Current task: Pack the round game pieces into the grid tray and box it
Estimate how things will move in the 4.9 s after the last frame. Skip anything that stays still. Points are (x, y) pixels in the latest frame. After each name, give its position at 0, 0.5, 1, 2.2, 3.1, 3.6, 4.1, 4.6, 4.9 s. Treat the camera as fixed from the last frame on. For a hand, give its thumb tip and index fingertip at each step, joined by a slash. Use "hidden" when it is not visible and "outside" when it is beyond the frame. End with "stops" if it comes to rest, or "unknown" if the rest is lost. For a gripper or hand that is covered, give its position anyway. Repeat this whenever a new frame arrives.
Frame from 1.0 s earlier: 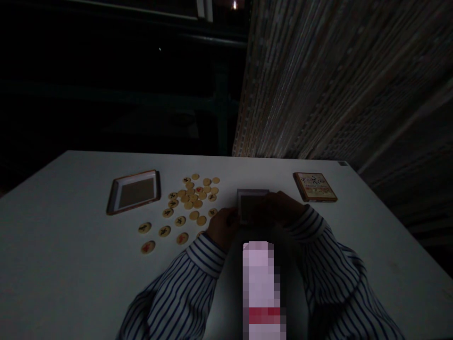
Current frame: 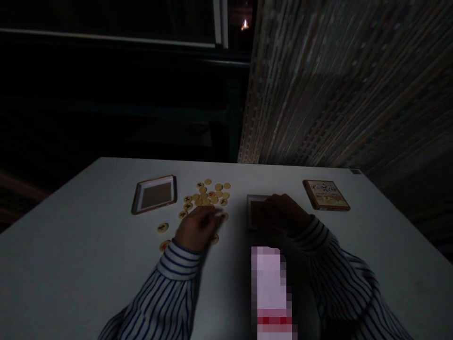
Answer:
round wooden game piece with red character: hidden hidden hidden (205, 214) (204, 212) (184, 203) hidden hidden hidden
left hand: (219, 217)/(220, 211) (214, 227)/(217, 219) (213, 228)/(218, 222) (203, 210)/(207, 206) (199, 210)/(202, 208) (183, 207)/(186, 203) stops
right hand: (261, 215)/(265, 216) (241, 219)/(239, 218) (225, 215)/(223, 211) (222, 215)/(220, 210) (211, 219)/(212, 215) (215, 225)/(218, 225) (209, 223)/(213, 220) (203, 223)/(206, 219) (202, 221)/(207, 219)

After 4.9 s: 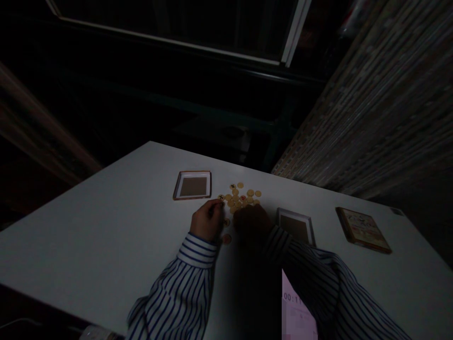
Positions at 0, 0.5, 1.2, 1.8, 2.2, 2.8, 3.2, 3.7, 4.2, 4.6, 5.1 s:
round wooden game piece with red character: hidden (234, 206) (236, 210) (236, 211) (240, 212) (259, 212) (283, 207) hidden hidden hidden hidden
left hand: (221, 205)/(222, 201) (229, 209)/(231, 203) (238, 214)/(238, 205) (237, 213)/(238, 204) (241, 215)/(242, 208) (259, 215)/(260, 207) (284, 210)/(284, 204) (288, 222)/(288, 214) (285, 224)/(284, 216) (285, 225)/(287, 223) (285, 227)/(288, 224)
right hand: (235, 221)/(238, 220) (237, 209)/(237, 210) (239, 206)/(237, 211) (260, 201)/(257, 202) (281, 206)/(277, 206) (287, 212)/(283, 211) (298, 210)/(294, 210) (298, 215)/(296, 215) (294, 220)/(292, 218) (295, 224)/(293, 221) (294, 225)/(290, 223)

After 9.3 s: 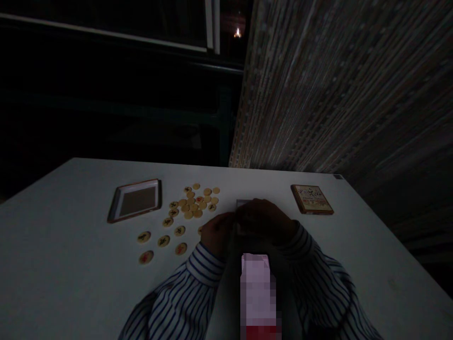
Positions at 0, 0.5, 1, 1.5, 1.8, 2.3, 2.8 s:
left hand: (232, 218)/(236, 216) (232, 219)/(236, 216) (233, 221)/(235, 219) (235, 225)/(236, 220) (235, 226)/(235, 221) stops
right hand: (240, 221)/(237, 219) (241, 222)/(240, 220) (245, 223)/(247, 221) (243, 227)/(245, 226) stops

